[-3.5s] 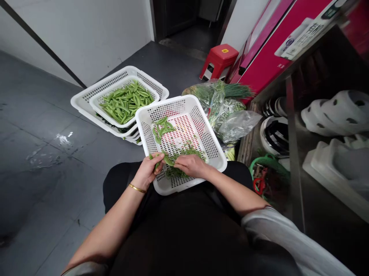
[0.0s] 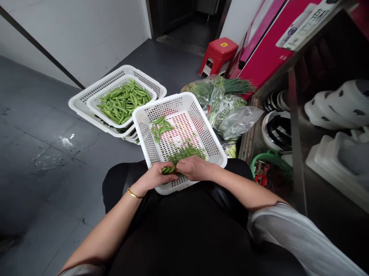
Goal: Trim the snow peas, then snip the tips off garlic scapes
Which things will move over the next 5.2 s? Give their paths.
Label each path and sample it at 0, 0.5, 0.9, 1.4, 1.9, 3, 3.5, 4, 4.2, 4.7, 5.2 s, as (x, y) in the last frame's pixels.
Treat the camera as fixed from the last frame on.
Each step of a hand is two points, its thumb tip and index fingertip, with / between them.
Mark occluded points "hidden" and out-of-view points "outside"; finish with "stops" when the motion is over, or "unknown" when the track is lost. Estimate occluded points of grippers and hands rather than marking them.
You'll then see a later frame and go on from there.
bunch of green snow peas: (168, 169) (154, 160) (153, 158) (142, 154) (154, 156) (140, 154) (156, 163) (125, 156) (130, 153) (152, 156) (158, 163)
left hand: (178, 175)/(175, 174) (166, 164)/(165, 165) (161, 154)/(162, 156) (148, 148)/(151, 145) (164, 154)/(162, 155) (155, 150)/(153, 152) (168, 163)/(167, 162) (131, 147)/(132, 153) (130, 148)/(138, 145) (165, 155)/(160, 160) (169, 161)/(169, 162)
right hand: (178, 169)/(181, 171) (166, 162)/(169, 164) (167, 154)/(170, 160) (158, 137)/(165, 140) (168, 168)/(172, 167) (185, 146)/(189, 152) (172, 151)/(176, 158) (184, 159)/(186, 157) (162, 146)/(167, 143) (169, 160)/(173, 160) (180, 153)/(181, 156)

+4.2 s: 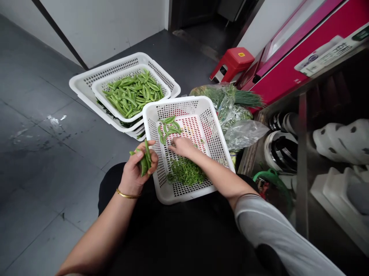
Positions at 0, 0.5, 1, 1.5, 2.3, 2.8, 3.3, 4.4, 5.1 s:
bunch of green snow peas: (144, 158) (163, 162) (171, 173) (171, 167) (181, 184) (145, 162) (157, 173) (180, 174) (159, 173)
left hand: (146, 153)/(153, 149) (178, 163)/(170, 166) (184, 172)/(182, 171) (184, 170)/(179, 170) (191, 195)/(188, 193) (158, 159)/(156, 159) (169, 170)/(167, 171) (190, 179)/(187, 174) (177, 174)/(175, 170)
right hand: (170, 149)/(175, 146) (180, 168)/(183, 168) (197, 164)/(197, 168) (183, 180)/(186, 185) (188, 183)/(192, 187) (192, 177)/(195, 174) (175, 172)/(176, 171) (188, 173)/(192, 176) (210, 160)/(210, 169)

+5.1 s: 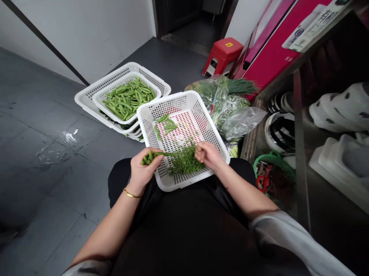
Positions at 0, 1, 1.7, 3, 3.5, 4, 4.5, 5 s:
bunch of green snow peas: (149, 158) (143, 152) (154, 154) (147, 157) (147, 157) (165, 164) stops
left hand: (164, 158)/(163, 155) (157, 149)/(153, 151) (164, 150)/(163, 150) (156, 155)/(156, 153) (148, 150)/(153, 148) (176, 160)/(175, 158) (172, 163)/(171, 161) (170, 155)/(169, 157)
right hand: (196, 144)/(199, 153) (184, 156)/(188, 162) (175, 139)/(178, 143) (187, 156)/(188, 164) (169, 133)/(167, 132) (177, 148)/(182, 150) (174, 171)/(179, 176) (176, 162)/(173, 162)

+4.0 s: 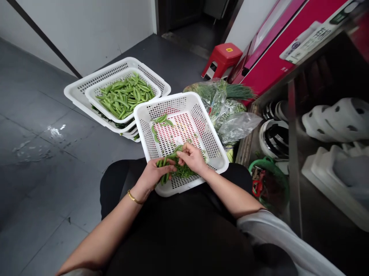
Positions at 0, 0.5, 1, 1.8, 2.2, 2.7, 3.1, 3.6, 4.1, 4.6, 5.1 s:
bunch of green snow peas: (164, 168) (162, 170) (162, 168) (165, 171) (141, 153) hidden hidden hidden hidden hidden hidden
green snow pea pod: hidden hidden hidden hidden hidden hidden hidden (170, 130) (173, 155) stops
left hand: (177, 165)/(174, 162) (172, 168)/(170, 165) (170, 159)/(168, 161) (179, 179)/(177, 176) (149, 146)/(144, 149) (109, 59)/(112, 73) (167, 150)/(167, 153) (167, 148)/(166, 145) (174, 161)/(173, 159) (170, 154)/(166, 156) (174, 160)/(170, 163)
right hand: (177, 151)/(182, 154) (174, 177)/(178, 182) (176, 167)/(173, 166) (183, 172)/(187, 174) (183, 166)/(183, 174) (189, 168)/(190, 169) (167, 121)/(168, 119) (172, 129)/(171, 131) (174, 155)/(173, 157) (188, 152)/(187, 156) (174, 153)/(176, 159)

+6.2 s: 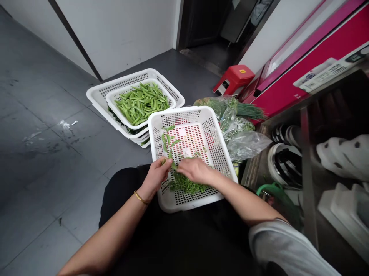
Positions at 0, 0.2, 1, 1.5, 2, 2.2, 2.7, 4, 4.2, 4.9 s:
small bunch of green snow peas: (163, 162) (176, 177) (180, 184) (143, 161) (156, 159) (160, 160) (157, 159) (152, 157) (157, 161) (164, 168)
left hand: (175, 162)/(170, 168) (184, 174)/(176, 180) (187, 185)/(185, 191) (147, 150)/(152, 156) (166, 158)/(165, 164) (168, 158)/(172, 156) (170, 158)/(170, 158) (166, 156)/(164, 162) (171, 159)/(168, 158) (176, 170)/(171, 172)
right hand: (177, 167)/(180, 170) (184, 186)/(185, 189) (188, 179)/(192, 188) (184, 186)/(181, 182) (170, 138)/(173, 140) (176, 139)/(177, 141) (175, 141)/(176, 143) (175, 140)/(173, 139) (176, 147)/(177, 146) (175, 184)/(179, 188)

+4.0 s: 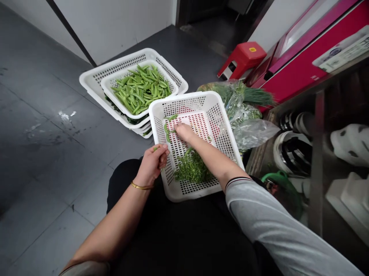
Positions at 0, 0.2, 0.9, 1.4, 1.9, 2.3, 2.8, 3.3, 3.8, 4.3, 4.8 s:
small bunch of green snow peas: (155, 149) (161, 153) (168, 160) (172, 165) (174, 169) (149, 159) (157, 156) (175, 170) (176, 170) (164, 156) (172, 161)
left hand: (170, 147)/(169, 154) (175, 151)/(173, 150) (182, 162)/(176, 164) (184, 169)/(180, 170) (187, 176)/(182, 171) (148, 148)/(153, 141) (163, 145)/(166, 150) (184, 171)/(180, 170) (186, 168)/(179, 171) (178, 155)/(172, 157) (182, 163)/(177, 163)
right hand: (178, 131)/(176, 130) (180, 138)/(181, 137) (180, 176)/(185, 180) (197, 161)/(194, 153) (187, 165)/(188, 173) (182, 160)/(187, 160) (174, 146)/(177, 149) (187, 160)/(186, 163) (186, 162)/(189, 167) (190, 160)/(188, 156) (179, 174)/(182, 176)

